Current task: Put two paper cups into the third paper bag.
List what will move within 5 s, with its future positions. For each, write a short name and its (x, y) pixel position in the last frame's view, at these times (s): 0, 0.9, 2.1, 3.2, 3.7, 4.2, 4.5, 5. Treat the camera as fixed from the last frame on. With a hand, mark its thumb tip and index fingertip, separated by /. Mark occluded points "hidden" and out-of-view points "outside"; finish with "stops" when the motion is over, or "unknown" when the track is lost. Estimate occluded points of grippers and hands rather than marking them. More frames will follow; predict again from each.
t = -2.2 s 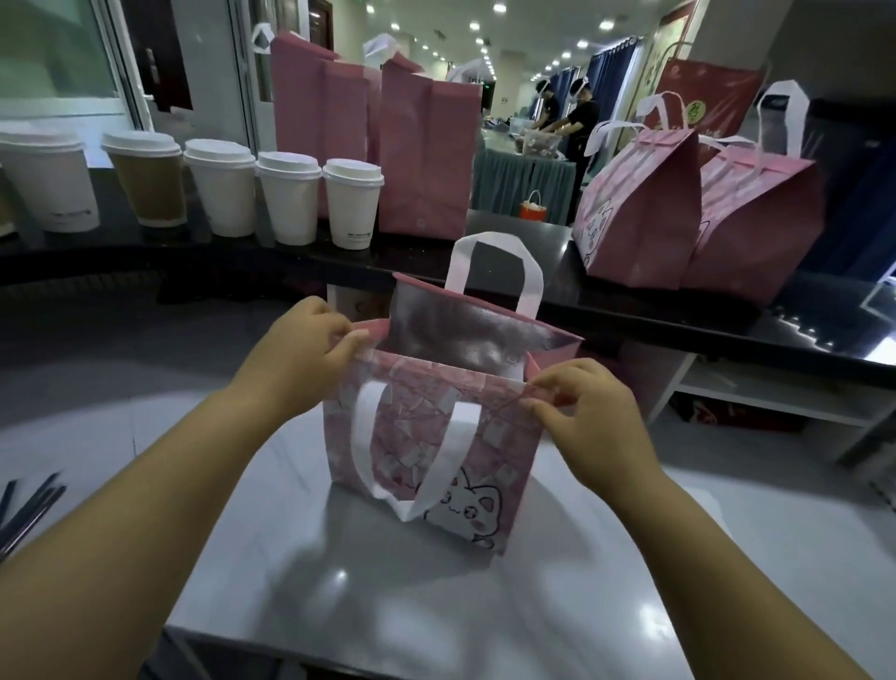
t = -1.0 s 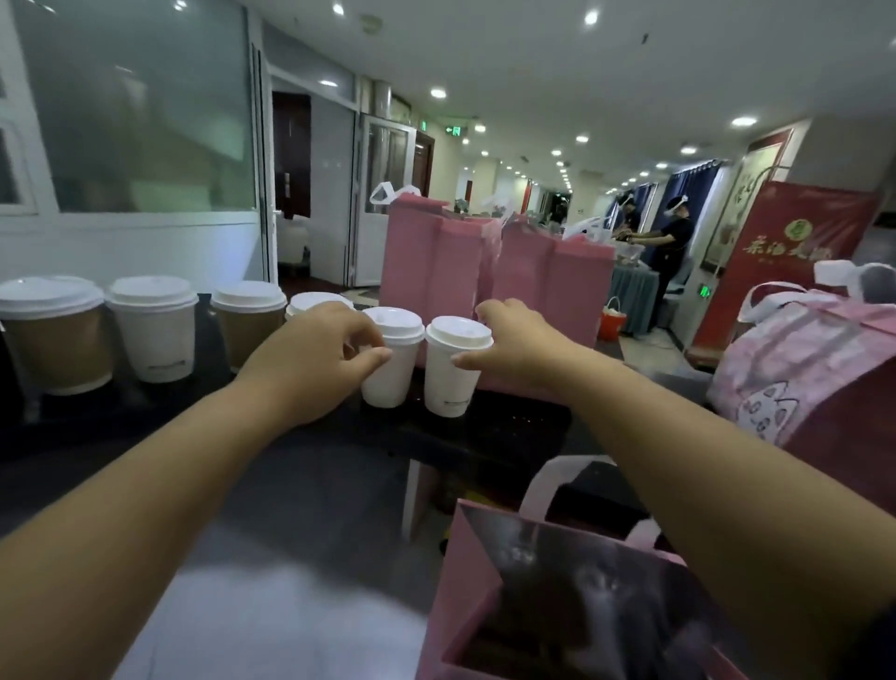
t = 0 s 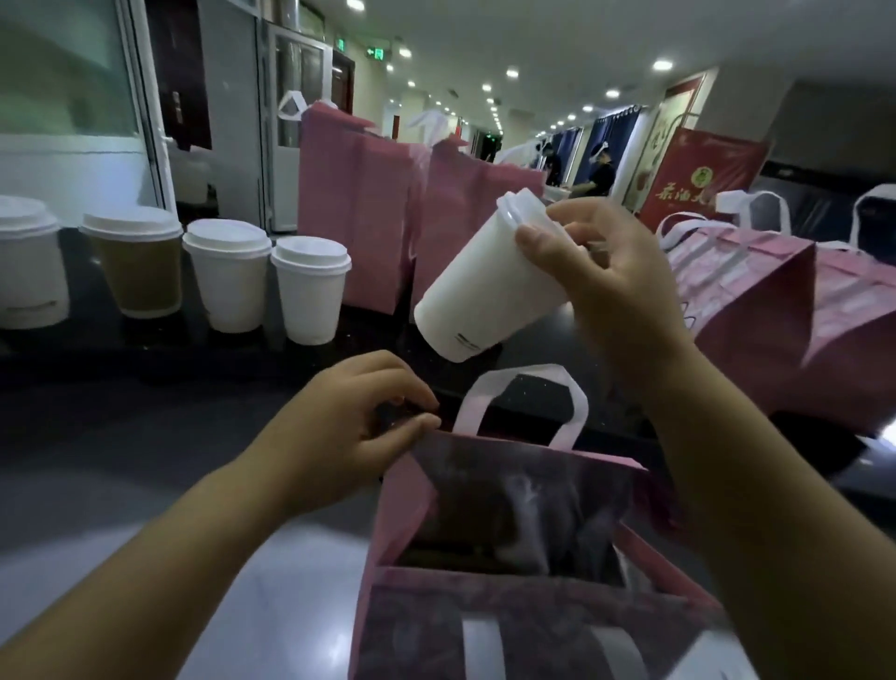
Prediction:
pink cat-print bag with white handles: (525, 568) (504, 630) (499, 605) (380, 431) (380, 431) (380, 431) (542, 623) (528, 635)
white lidded paper cup: (493, 280) (529, 526) (445, 586) hidden hidden (464, 581) stops
white lidded paper cup: (311, 290) (311, 290) (311, 290) (304, 289) (350, 274) (520, 297) (596, 384) (557, 522)
left hand: (440, 419)/(443, 411) (456, 660)/(466, 468) (447, 617)/(427, 418) (260, 274)/(250, 273) (286, 295)/(277, 288) (467, 461)/(462, 421) (483, 553)/(488, 432) (469, 627)/(477, 424)
right hand: (531, 224)/(531, 218) (543, 585)/(508, 474) (464, 627)/(416, 544) (288, 268)/(329, 225) (319, 245)/(365, 219) (540, 248)/(539, 223) (661, 358)/(614, 301) (560, 543)/(541, 424)

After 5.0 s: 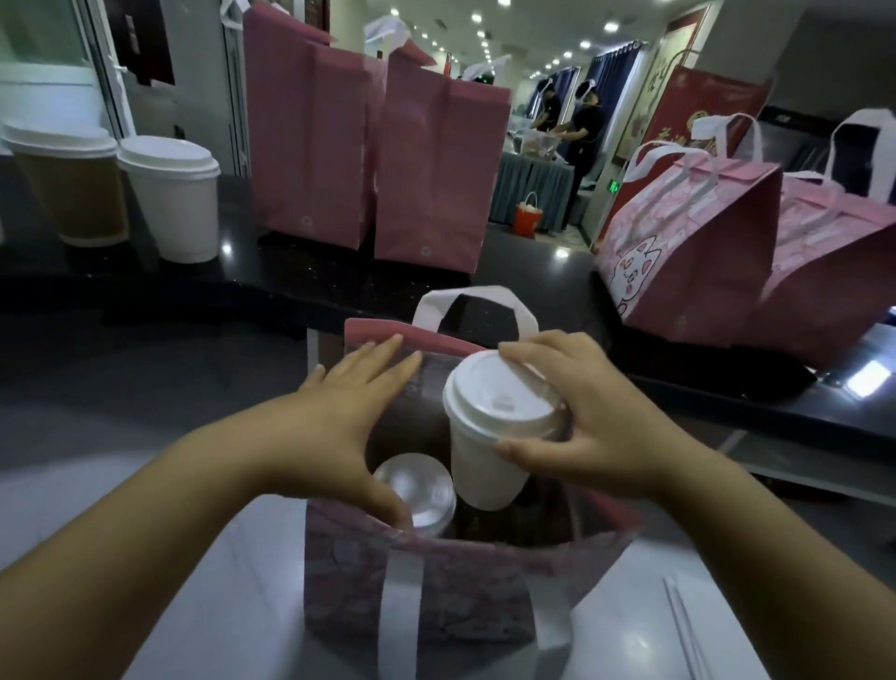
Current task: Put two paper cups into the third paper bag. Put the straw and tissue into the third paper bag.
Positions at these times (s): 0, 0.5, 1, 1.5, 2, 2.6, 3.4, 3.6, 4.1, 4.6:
pink cat-print bag with white handles: (455, 519) (458, 515) (460, 519) (456, 524) (443, 521) (494, 461) stops
white lidded paper cup: (497, 428) (486, 492) (479, 501) (473, 520) (497, 501) hidden hidden hidden hidden hidden
left hand: (411, 523)/(427, 342) (402, 551)/(430, 349) (401, 536)/(416, 338) (408, 533)/(412, 331) (418, 493)/(419, 345) (55, 607)/(58, 557) outside outside outside outside
right hand: (494, 443)/(489, 340) (488, 519)/(456, 434) (493, 521)/(478, 446) (494, 544)/(457, 468) (479, 466)/(469, 432) (15, 559)/(58, 510) outside/(19, 657) outside/(23, 652) outside/(9, 637) outside/(19, 614)

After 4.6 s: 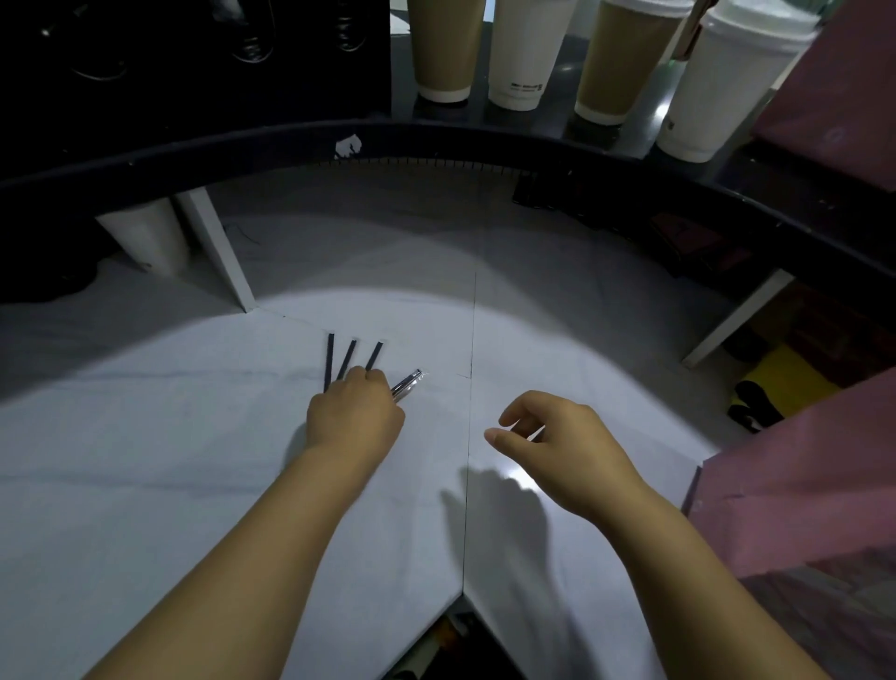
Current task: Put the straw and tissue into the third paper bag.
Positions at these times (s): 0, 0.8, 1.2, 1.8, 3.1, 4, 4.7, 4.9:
wrapped black straws: (400, 388) (556, 283) hidden hidden outside outside outside outside
left hand: (375, 398)/(371, 388) (532, 304)/(559, 288) unknown
right hand: (487, 425)/(499, 423) (619, 394)/(621, 393) unknown

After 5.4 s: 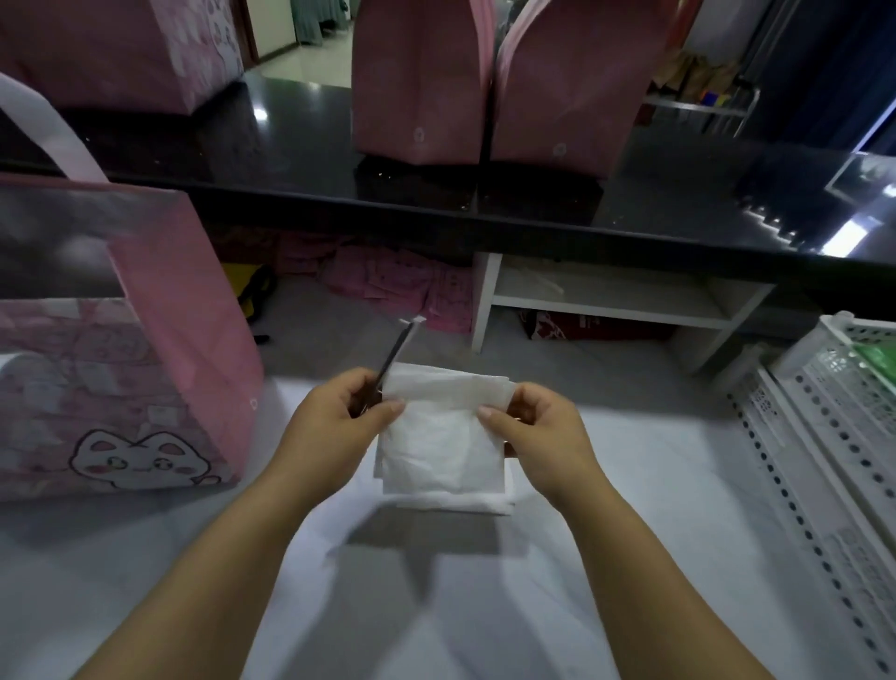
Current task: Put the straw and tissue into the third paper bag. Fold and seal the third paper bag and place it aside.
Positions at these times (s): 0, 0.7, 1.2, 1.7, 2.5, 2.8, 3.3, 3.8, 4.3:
pink cat-print bag with white handles: (119, 351) (119, 351) (119, 351) (119, 351) (156, 381) (154, 382) (126, 367) (150, 364) (154, 355)
wrapped black straws: (389, 365) outside outside outside outside (13, 244) hidden hidden hidden
white tissues: (442, 430) outside outside outside outside outside outside hidden hidden
left hand: (403, 395)/(404, 393) outside outside outside outside outside outside outside outside
right hand: (481, 412)/(483, 405) (221, 54)/(214, 40) outside outside outside (15, 224)/(1, 221) outside (60, 341)/(65, 292) (95, 335)/(98, 289)

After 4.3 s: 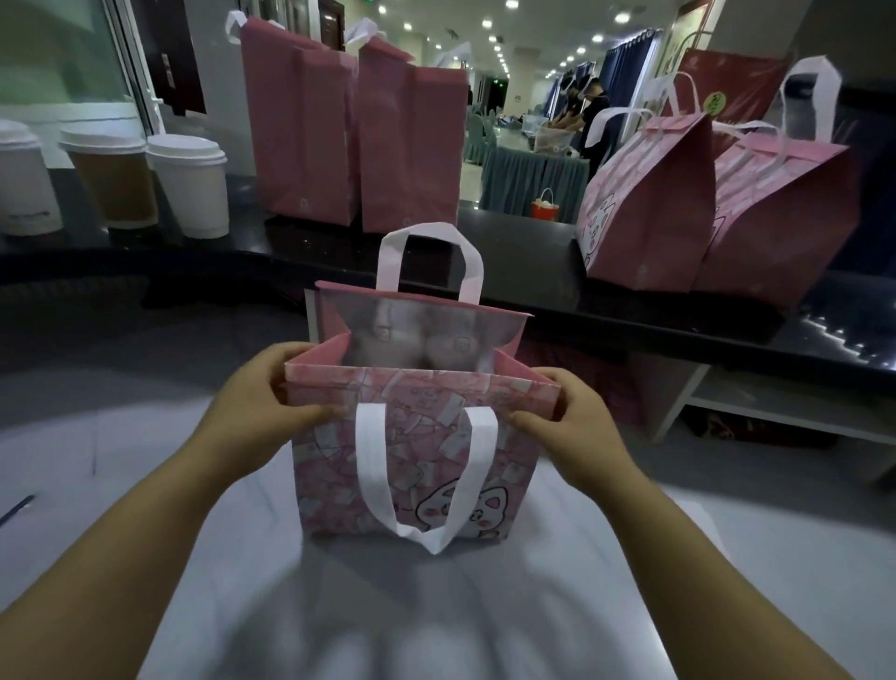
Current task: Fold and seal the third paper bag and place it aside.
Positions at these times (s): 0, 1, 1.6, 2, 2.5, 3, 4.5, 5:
pink cat-print bag with white handles: (417, 421) (409, 426) (415, 442) (417, 445) (414, 455) (417, 458) (418, 451) (439, 410)
left hand: (347, 408)/(326, 348) (346, 373)/(344, 343) (356, 357)/(380, 343) (359, 367)/(370, 329) (342, 377)/(351, 364) (363, 405)/(358, 375) (363, 364)/(358, 343) (341, 317)/(358, 298)
right hand: (503, 412)/(511, 380) (491, 405)/(483, 370) (493, 385)/(466, 361) (499, 386)/(491, 352) (504, 395)/(494, 374) (501, 413)/(486, 384) (494, 369)/(494, 363) (525, 318)/(527, 315)

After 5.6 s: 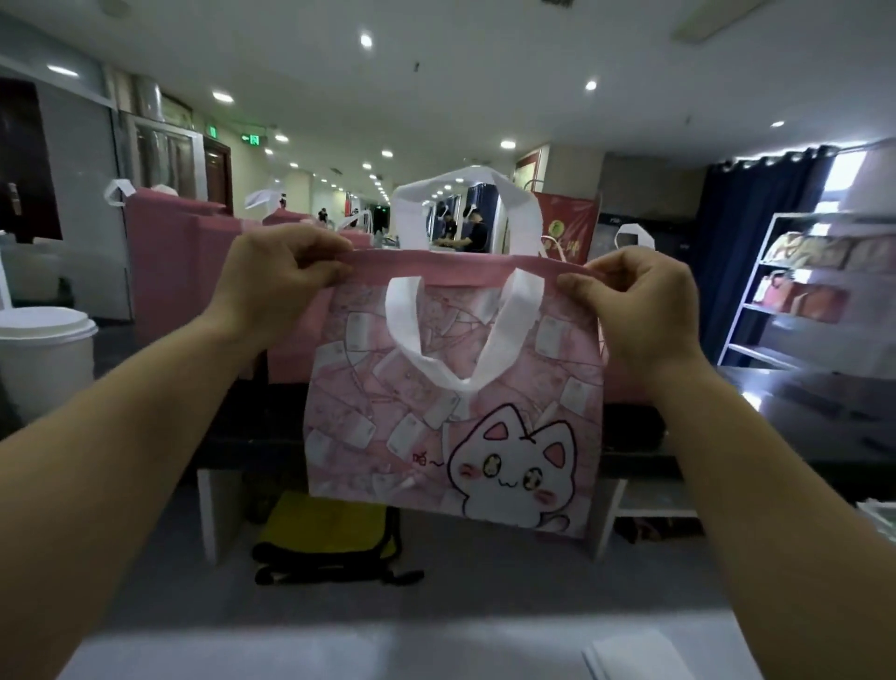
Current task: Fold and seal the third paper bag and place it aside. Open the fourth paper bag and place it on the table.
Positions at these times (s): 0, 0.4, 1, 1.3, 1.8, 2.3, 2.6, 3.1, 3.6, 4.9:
pink cat-print bag with white handles: (455, 393) (508, 390) (471, 369) (456, 349) (451, 335) (444, 346) stops
pink cat-print bag with white handles: (291, 336) (291, 336) (291, 336) (291, 336) (291, 336) (291, 336) (296, 243) (287, 181) hidden outside
left hand: (347, 268)/(347, 235) (422, 329)/(423, 315) (440, 404)/(434, 360) (416, 366)/(411, 350) (419, 332)/(406, 324) (279, 297)/(253, 275) (289, 295)/(282, 275) (274, 250)/(274, 232) (120, 379)/(138, 345) outside/(257, 631)
right hand: (556, 277)/(578, 274) (567, 285)/(579, 294) (477, 278)/(490, 278) (465, 270)/(466, 262) (450, 252)/(457, 237) (351, 261)/(364, 221) (376, 256)/(370, 238) (405, 227)/(399, 205) (384, 294)/(385, 249) (426, 541)/(424, 463)

